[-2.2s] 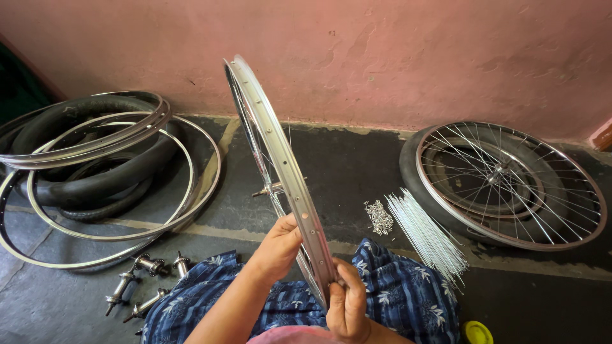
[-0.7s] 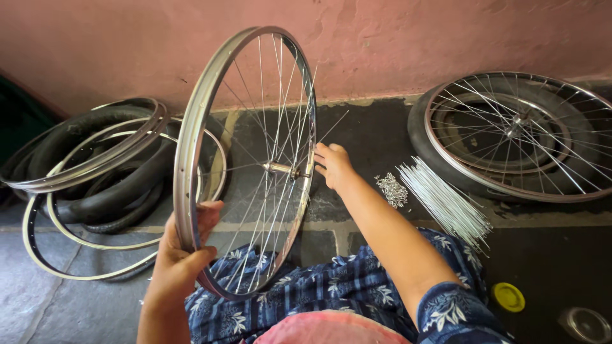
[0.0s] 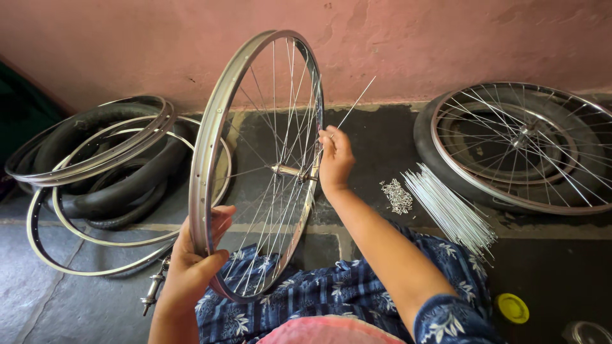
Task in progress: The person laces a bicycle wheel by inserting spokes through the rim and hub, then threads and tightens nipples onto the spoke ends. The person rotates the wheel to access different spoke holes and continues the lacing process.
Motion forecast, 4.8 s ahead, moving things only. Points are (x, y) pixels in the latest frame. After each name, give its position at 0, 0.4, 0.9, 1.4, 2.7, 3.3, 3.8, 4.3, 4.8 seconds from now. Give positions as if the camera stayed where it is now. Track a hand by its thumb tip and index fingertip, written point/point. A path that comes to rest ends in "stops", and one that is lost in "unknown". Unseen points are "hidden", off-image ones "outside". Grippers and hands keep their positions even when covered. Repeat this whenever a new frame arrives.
partly laced bicycle wheel: (268, 167) (268, 158) (278, 157) (253, 165) (250, 165) (262, 162) (267, 161) stops
single metal spoke: (346, 116) (338, 125) (327, 138) (314, 152) (307, 161) hidden hidden (250, 172) (248, 176)
left hand: (224, 258)/(219, 209) (234, 258)/(226, 211) (242, 260)/(237, 215) (204, 255)/(189, 213) (203, 260)/(182, 200) (216, 254)/(197, 197) (220, 253)/(195, 193) (225, 258)/(186, 192) (226, 266)/(206, 204)
right hand: (320, 138)/(323, 130) (271, 179)/(241, 160) (284, 173)/(260, 155) (309, 161)/(324, 138) (303, 167)/(315, 145) (305, 174)/(311, 150) (269, 195)/(233, 183) (260, 196)/(224, 180) (258, 185)/(265, 187)

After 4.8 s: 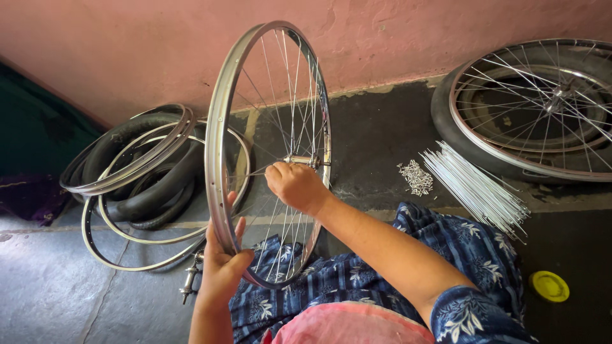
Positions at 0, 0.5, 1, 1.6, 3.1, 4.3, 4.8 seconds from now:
partly laced bicycle wheel: (277, 153) (276, 143) (281, 143) (288, 147) (284, 148) (289, 133) (294, 120)
single metal spoke: (260, 170) (256, 172) hidden hidden hidden (323, 183) (325, 178)
left hand: (245, 255)/(222, 199) (246, 255)/(225, 202) (248, 257)/(226, 203) (251, 258)/(233, 203) (243, 257)/(229, 204) (238, 46)/(235, 49) (259, 19)/(252, 27)
right hand: (270, 178)/(277, 179) (264, 175)/(260, 159) (237, 179)/(229, 185) (250, 165)/(246, 168) (258, 206)/(274, 194) (337, 236)/(327, 228) (331, 239)/(325, 231)

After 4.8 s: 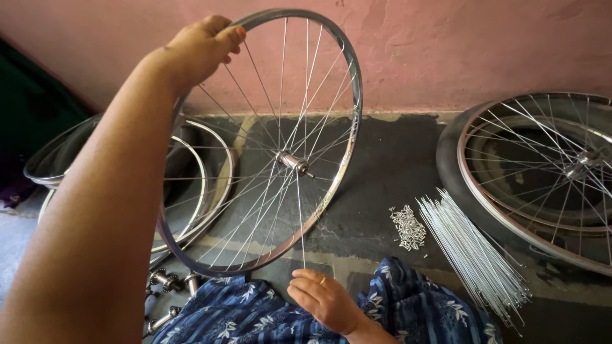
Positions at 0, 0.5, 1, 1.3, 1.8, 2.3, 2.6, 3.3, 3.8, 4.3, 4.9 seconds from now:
partly laced bicycle wheel: (273, 153) (276, 149) (283, 145) (287, 145) (286, 145) (286, 146) (286, 143) (281, 146) (271, 149) stops
single metal spoke: (301, 222) (324, 205) (351, 197) (350, 198) (346, 200) (322, 218) (316, 219) (307, 219) (300, 223) stops
left hand: (241, 31)/(237, 38) (242, 27)/(243, 37) (256, 27)/(252, 40) (254, 34)/(254, 42) (255, 38)/(257, 44) (264, 33)/(262, 42) (259, 31)/(255, 36) (243, 24)/(249, 25) (227, 37)/(233, 36) (236, 34)/(237, 30) (227, 29)/(233, 36)
right hand: (296, 299)/(289, 289) (352, 259)/(358, 246) (402, 232)/(418, 221) (401, 233)/(415, 222) (396, 240)/(410, 230) (336, 275)/(342, 267) (323, 279)/(334, 276) (315, 280)/(317, 274) stops

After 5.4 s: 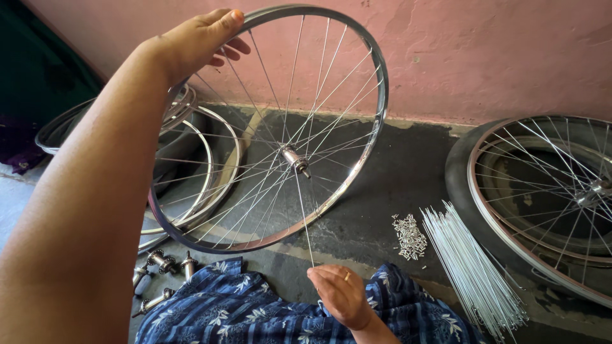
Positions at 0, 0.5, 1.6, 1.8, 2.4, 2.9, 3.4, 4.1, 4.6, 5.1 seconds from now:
partly laced bicycle wheel: (277, 141) (279, 143) (281, 144) (282, 144) (279, 149) (271, 164) (267, 162) (268, 156) (271, 154) (274, 153)
single metal spoke: (304, 218) (305, 219) (301, 223) (297, 224) (294, 234) (310, 261) (314, 245) hidden hidden hidden
left hand: (238, 12)/(246, 25) (247, 22)/(250, 29) (241, 46)/(242, 38) (234, 57)/(240, 44) (222, 83)/(229, 56) (204, 126)/(222, 90) (213, 106)/(224, 74) (242, 101)/(253, 71) (240, 97)/(251, 71) (241, 89)/(251, 64)
right hand: (309, 278)/(312, 273) (312, 277)/(313, 271) (307, 286)/(304, 279) (302, 288)/(297, 279) (300, 303)/(292, 294) outside/(329, 333) (335, 309)/(326, 301) (310, 185)/(309, 179) (308, 183)/(311, 180) (297, 188)/(292, 173)

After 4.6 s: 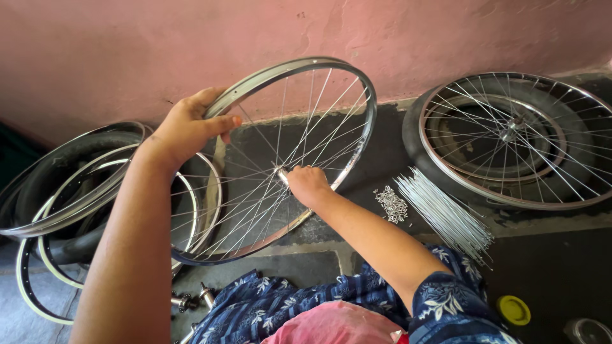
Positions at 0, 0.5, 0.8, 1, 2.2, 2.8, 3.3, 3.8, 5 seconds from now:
single metal spoke: hidden hidden (293, 201) (290, 202) (294, 209) (299, 214) (297, 213) hidden (234, 121)
left hand: (238, 124)/(238, 100) (236, 117)/(234, 94) (236, 109)/(236, 90) (243, 99)/(238, 82) (222, 64)/(214, 49) (216, 59)/(207, 48) (217, 60)/(211, 52) (217, 64)/(215, 57) (237, 89)/(229, 70)
right hand: (297, 183)/(299, 180) (294, 190)/(286, 178) (298, 221)/(291, 211) (300, 234)/(289, 216) (312, 246)/(293, 231) (317, 254)/(302, 244) (312, 259)/(299, 251) (255, 188)/(240, 173) (244, 144)/(240, 138)

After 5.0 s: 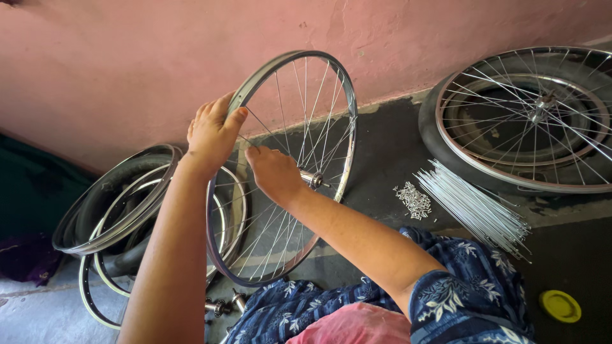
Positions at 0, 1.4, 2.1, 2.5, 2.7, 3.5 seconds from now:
single metal spoke: (245, 140) hidden (318, 222) (333, 215) (333, 212) (339, 201)
left hand: (243, 111)/(235, 93) (248, 111)/(248, 92) (228, 108)/(226, 95) (238, 111)/(225, 86) (238, 115)/(223, 88) (216, 122)/(199, 92)
right hand: (256, 160)/(253, 154) (227, 165)/(250, 165) (318, 291)/(312, 284) (360, 266)/(348, 252) (361, 264)/(353, 249) (379, 227)/(376, 222)

